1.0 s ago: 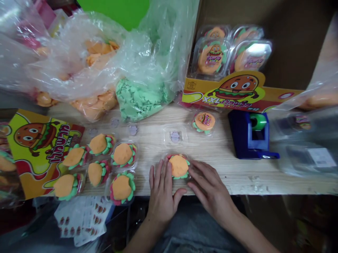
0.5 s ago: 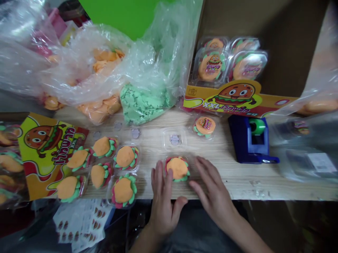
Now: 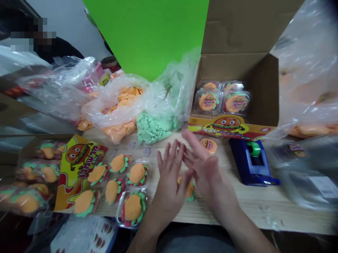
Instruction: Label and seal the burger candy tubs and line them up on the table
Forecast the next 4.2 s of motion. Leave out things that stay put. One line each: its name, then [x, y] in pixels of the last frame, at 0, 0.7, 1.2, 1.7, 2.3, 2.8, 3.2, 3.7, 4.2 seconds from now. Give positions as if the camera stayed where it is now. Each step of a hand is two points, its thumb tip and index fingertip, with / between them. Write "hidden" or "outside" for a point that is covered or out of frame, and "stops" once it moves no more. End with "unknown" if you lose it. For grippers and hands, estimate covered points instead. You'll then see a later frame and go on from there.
clear burger candy tub: [187, 187] [202, 205] [209, 218] [215, 223] [213, 201] [208, 199] [204, 195] [213, 201] [211, 196]
left hand: [184, 167]/[178, 145] [170, 181]/[168, 170] unknown
right hand: [206, 159]/[195, 130] [221, 181]/[197, 176] [232, 197]/[204, 189] [232, 192]/[203, 188] [230, 178]/[200, 175] [239, 183]/[211, 164] [231, 180]/[207, 165] [232, 185]/[217, 172] [235, 190]/[221, 174]

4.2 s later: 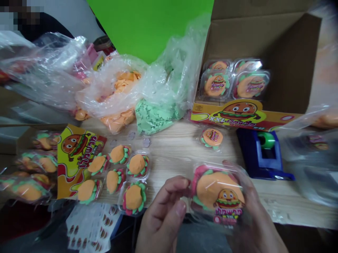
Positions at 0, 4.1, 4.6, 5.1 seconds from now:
clear burger candy tub: [218, 195] hidden hidden [230, 235]

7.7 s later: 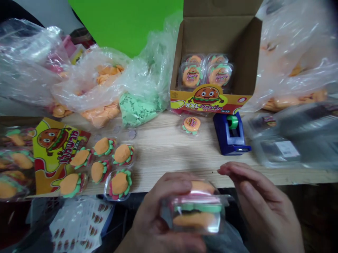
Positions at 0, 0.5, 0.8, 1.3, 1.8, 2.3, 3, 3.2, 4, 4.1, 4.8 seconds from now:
clear burger candy tub: [196, 208] [176, 202] [173, 195] [174, 167] [175, 161] [178, 170] [181, 180] [169, 146] [164, 121] stops
clear burger candy tub: [119, 183] [119, 183] [119, 183] [119, 183] [119, 183] [119, 183] [119, 183] [119, 183] [119, 183] [119, 183] [133, 185]
left hand: outside/[191, 189] [148, 178]/[169, 171] [152, 176]/[167, 167] [160, 155]/[173, 149] [153, 154]/[169, 145] [160, 157]/[177, 153] [171, 166]/[186, 169] [160, 139]/[166, 139] [124, 172]/[135, 161] [115, 169]/[113, 160] [111, 183]/[112, 177]

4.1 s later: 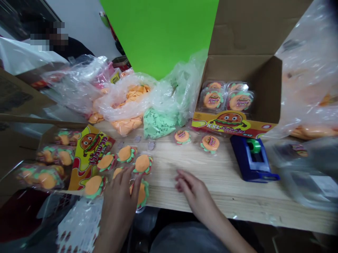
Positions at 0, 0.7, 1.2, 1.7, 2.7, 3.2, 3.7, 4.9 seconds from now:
clear burger candy tub: [139, 193] [146, 196] [191, 224] [206, 211] [209, 195] [208, 193] [209, 194] [205, 201]
clear burger candy tub: [143, 164] [143, 164] [185, 185] [165, 164] [164, 161] stops
left hand: [141, 177]/[138, 168] [134, 190]/[134, 184] [176, 162]/[174, 162] [153, 147]/[153, 148] [197, 207]/[201, 198] [195, 202]/[202, 196] [203, 160]/[203, 151] [194, 220]/[203, 207]
right hand: [183, 179]/[177, 171] [155, 178]/[158, 183] [196, 201]/[197, 206] [210, 190]/[210, 196] [225, 215]/[219, 198] [215, 208]/[212, 190] [216, 208]/[212, 191] [232, 222]/[219, 213]

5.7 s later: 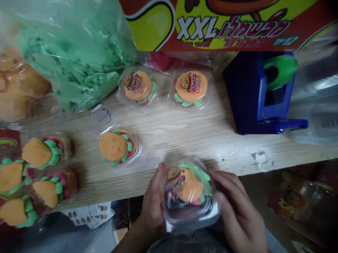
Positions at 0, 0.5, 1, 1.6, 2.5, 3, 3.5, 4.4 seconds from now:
clear burger candy tub: [189, 191] [190, 182] [190, 178] [189, 170] [189, 169] [188, 165] [191, 176] [196, 231]
right hand: [217, 194]/[208, 175] [225, 194]/[211, 183] [237, 188]/[211, 181] [212, 181]/[211, 181] [207, 186]/[207, 187] [204, 179]/[213, 173] [215, 178]/[208, 166] [206, 224]/[197, 222]

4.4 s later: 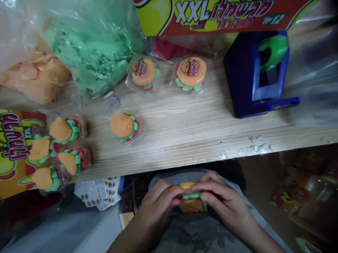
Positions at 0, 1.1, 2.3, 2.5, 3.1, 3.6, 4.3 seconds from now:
clear burger candy tub: [191, 197] [189, 217] [206, 218] [205, 217] [195, 231] [192, 215] [187, 207]
left hand: [177, 200]/[187, 195] [175, 178]/[178, 185] [176, 196]/[176, 179] [175, 194]/[178, 185] [177, 182]/[180, 183] [190, 195]/[191, 199] [174, 189]/[180, 191]
right hand: [200, 193]/[192, 191] [214, 204]/[199, 190] [238, 207]/[214, 183] [235, 212]/[212, 188] [229, 240]/[205, 186] [196, 202]/[189, 195] [207, 197]/[202, 198]

